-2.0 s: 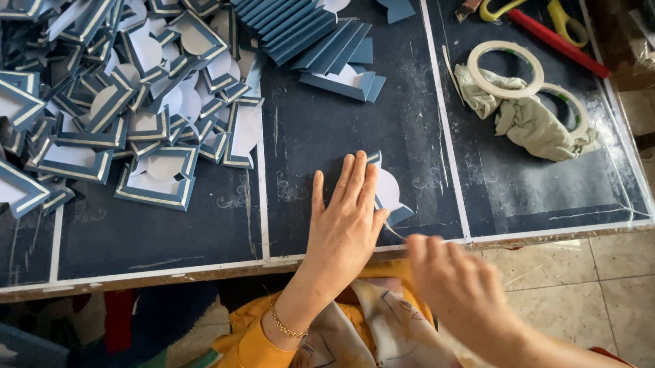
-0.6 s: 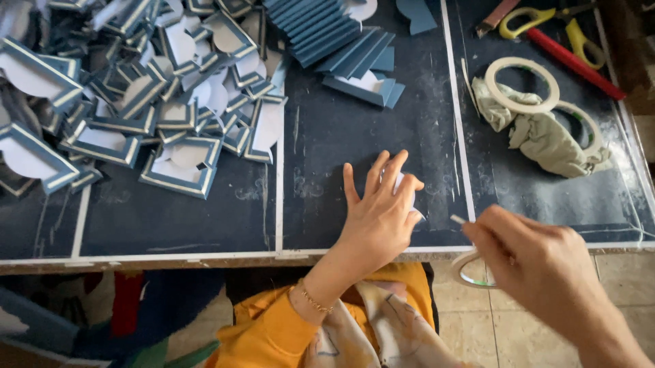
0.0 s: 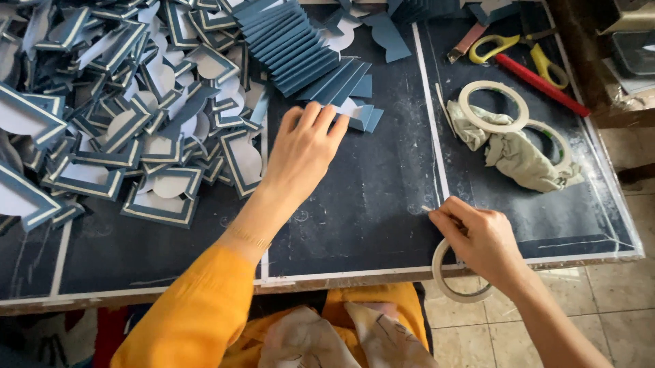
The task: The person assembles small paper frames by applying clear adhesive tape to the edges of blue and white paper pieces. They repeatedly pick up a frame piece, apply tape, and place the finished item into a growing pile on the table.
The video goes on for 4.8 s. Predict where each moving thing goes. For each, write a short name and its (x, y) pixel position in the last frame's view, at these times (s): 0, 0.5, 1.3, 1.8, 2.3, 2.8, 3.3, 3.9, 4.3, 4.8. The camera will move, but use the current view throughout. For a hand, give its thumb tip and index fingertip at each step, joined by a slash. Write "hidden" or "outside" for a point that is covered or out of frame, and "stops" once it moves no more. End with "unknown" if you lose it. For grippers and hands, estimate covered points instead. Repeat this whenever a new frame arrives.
thin white tape roll: (463, 271) (467, 271) (423, 281) (413, 287) (447, 292) (446, 285) (489, 268) (473, 275) (463, 280) (450, 286)
blue and white paper frame: (348, 112) (361, 183) (362, 224) (360, 219) (364, 221) (400, 237) (404, 236) (387, 222) (378, 223) (378, 220)
left hand: (326, 135)/(339, 123) (368, 199)/(363, 169) (354, 237)/(371, 212) (357, 248)/(372, 222) (377, 248)/(366, 231) (374, 247)/(393, 249) (377, 255)/(386, 249) (346, 248)/(370, 219) (370, 249)/(375, 205) (378, 248)/(370, 201)
right hand: (435, 216)/(443, 225) (439, 220)/(444, 229) (386, 252)/(402, 261) (376, 251)/(397, 254) (423, 255)/(436, 266) (412, 252)/(422, 255) (443, 237)/(469, 245) (397, 270)/(395, 271) (430, 275)/(421, 287) (414, 246)/(426, 252)

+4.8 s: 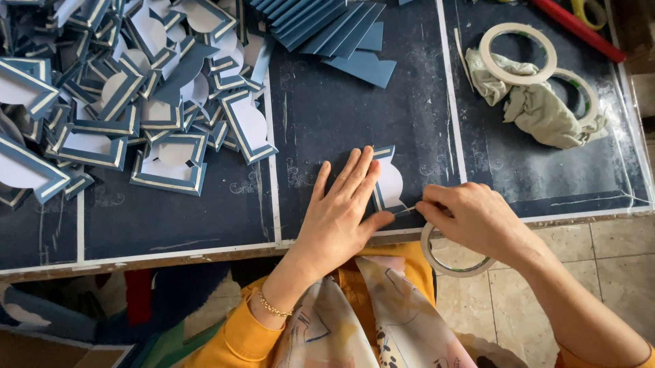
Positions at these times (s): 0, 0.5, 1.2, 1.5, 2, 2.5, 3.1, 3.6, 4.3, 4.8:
thin white tape roll: (458, 245) (454, 245) (485, 222) (485, 218) (489, 217) (488, 222) (482, 222) (442, 249) (426, 246) (416, 237)
blue and white paper frame: (388, 182) (387, 182) (261, 108) stops
blue and white paper frame: hidden hidden hidden hidden hidden hidden (382, 127) (338, 173) (340, 169) (338, 178)
stack of blue folded paper pieces: (302, 18) (302, 18) (302, 18) (360, 30) (391, 40) outside (340, 37) stops
left hand: (388, 212)/(380, 164) (396, 212)/(389, 171) outside (372, 4)/outside (434, 166)/(465, 128) (370, 51)/outside (361, 112)/(375, 101) (323, 200)/(351, 162) (335, 196)/(345, 148) (331, 196)/(349, 171)
right hand: (424, 208)/(435, 213) (426, 215)/(429, 213) (499, 176)/(489, 186) (494, 175)/(492, 189) (499, 176)/(495, 191) (491, 179)/(493, 193) (483, 180)/(480, 189) (419, 206)/(427, 218) (395, 203)/(402, 215) (363, 206)/(371, 212)

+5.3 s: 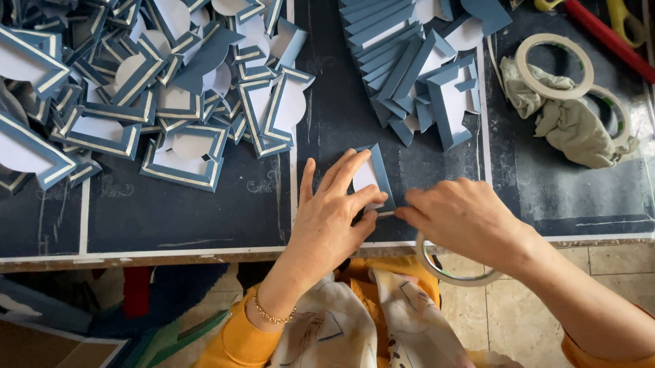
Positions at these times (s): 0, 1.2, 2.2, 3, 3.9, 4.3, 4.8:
thin white tape roll: (460, 254) (454, 259) (460, 258) (457, 274) (470, 260) (467, 266) (477, 262)
blue and white paper frame: (370, 181) (417, 210) (417, 210) (411, 200) (404, 198) (404, 196) (307, 141)
left hand: (372, 211)/(379, 206) (386, 223)/(407, 215) (397, 230)/(407, 225) (368, 227)/(405, 203) (408, 228)/(411, 188) (412, 225)/(410, 198) (328, 173)/(334, 143)
right hand: (400, 211)/(425, 211) (423, 229)/(437, 236) (427, 226)/(442, 227) (437, 225)/(448, 232) (433, 224)/(455, 232) (432, 226)/(451, 230) (459, 232)/(474, 244)

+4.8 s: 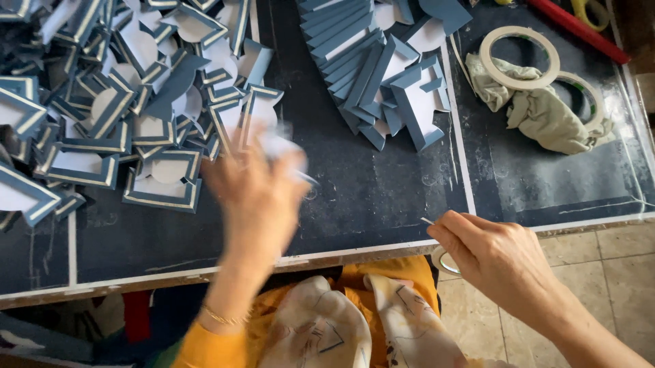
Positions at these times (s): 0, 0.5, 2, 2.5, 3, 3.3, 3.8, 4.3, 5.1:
thin white tape roll: (455, 260) (456, 257) (425, 272) (458, 263) (450, 261) (452, 255) (451, 256) (449, 256) (496, 257)
blue and white paper frame: (281, 153) (263, 144) stops
blue and white paper frame: (418, 109) (418, 109) (370, 196) (371, 198) (407, 207) (407, 207) (413, 214) (412, 224) (419, 225)
left hand: (301, 184)/(302, 154) (397, 83)/(410, 82) (368, 229)/(379, 212) (388, 224)/(378, 212) (363, 229)/(414, 217) (388, 228)/(395, 217) (382, 237)/(410, 222) (396, 244)/(412, 232) (376, 246)/(421, 240)
right hand: (435, 231)/(451, 241) (443, 241)/(447, 232) (388, 231)/(405, 228) (426, 234)/(451, 242) (420, 233)/(435, 239) (415, 222)/(426, 226) (428, 285)/(427, 289) (425, 239)/(435, 240) (454, 229)/(477, 234)

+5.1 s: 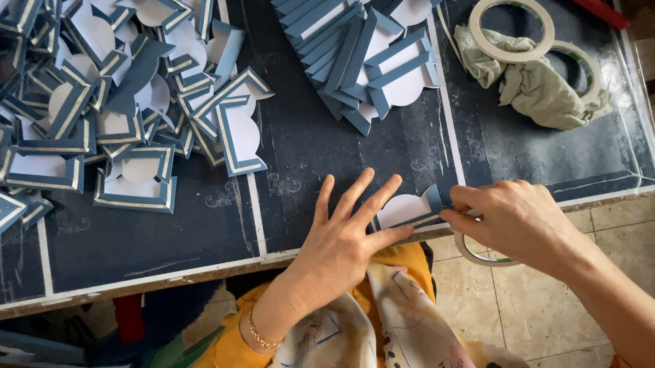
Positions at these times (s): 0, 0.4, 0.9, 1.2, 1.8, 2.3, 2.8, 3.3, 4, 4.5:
thin white tape roll: (489, 240) (472, 246) (449, 253) (458, 241) (445, 244) (433, 247) (446, 250) (442, 249) (415, 246) (460, 243)
blue and white paper frame: (409, 212) (375, 189) (375, 189) (376, 188) (378, 187) (314, 163) (245, 136) stops
blue and white paper frame: (400, 66) (400, 66) (400, 66) (400, 66) (400, 66) (400, 66) (412, 54) (352, 182) (361, 189) (360, 186)
left hand: (365, 237)/(411, 228) (375, 208)/(358, 172) (373, 217)/(367, 167) (379, 222)/(370, 168) (384, 214)/(389, 180) (266, 119)/(271, 73) (396, 56)/(405, 52) (355, 209)/(362, 159) (351, 208)/(371, 181) (365, 217)/(373, 213)
right hand: (446, 214)/(469, 217) (397, 247)/(394, 242) (418, 225)/(442, 230) (414, 211)/(433, 218) (432, 236)/(437, 250) (419, 222)/(443, 235) (428, 224)/(450, 234) (426, 226)/(438, 235) (380, 220)/(393, 228) (412, 210)/(438, 221)

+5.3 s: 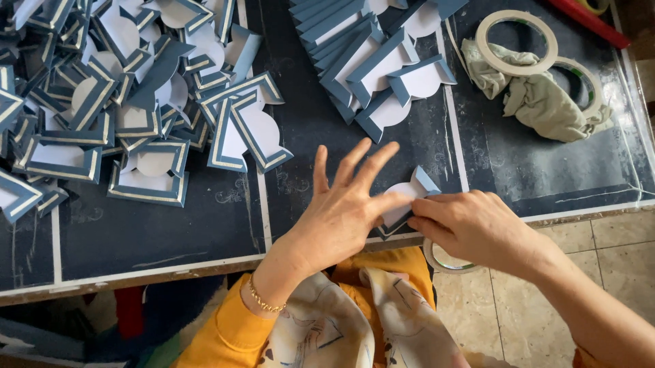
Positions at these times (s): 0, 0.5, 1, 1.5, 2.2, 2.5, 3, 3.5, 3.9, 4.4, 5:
thin white tape roll: (454, 250) (486, 223) (495, 212) (480, 227) (460, 248) (428, 270) (450, 254) (472, 239) (467, 241) (469, 240) (472, 238)
blue and white paper frame: (407, 201) (406, 200) (408, 199) (378, 182) (384, 184) (384, 183) (388, 184) (388, 183) (388, 181) (376, 181) (246, 120)
left hand: (366, 215)/(403, 205) (386, 228)/(391, 205) (375, 238)/(414, 218) (385, 203)/(368, 159) (383, 208)/(384, 162) (385, 207)/(382, 160) (388, 210)/(387, 161) (389, 213)/(388, 164) (395, 205)/(397, 182) (386, 210)/(384, 175) (428, 70)/(436, 69)
right hand: (415, 223)/(422, 220) (432, 204)/(449, 206) (435, 189)/(466, 192) (397, 233)/(390, 229) (424, 220)/(434, 228) (413, 247)/(422, 257) (442, 239)/(450, 246) (427, 207)/(450, 212) (427, 208)/(447, 212) (443, 229)/(453, 238) (446, 185)/(456, 194)

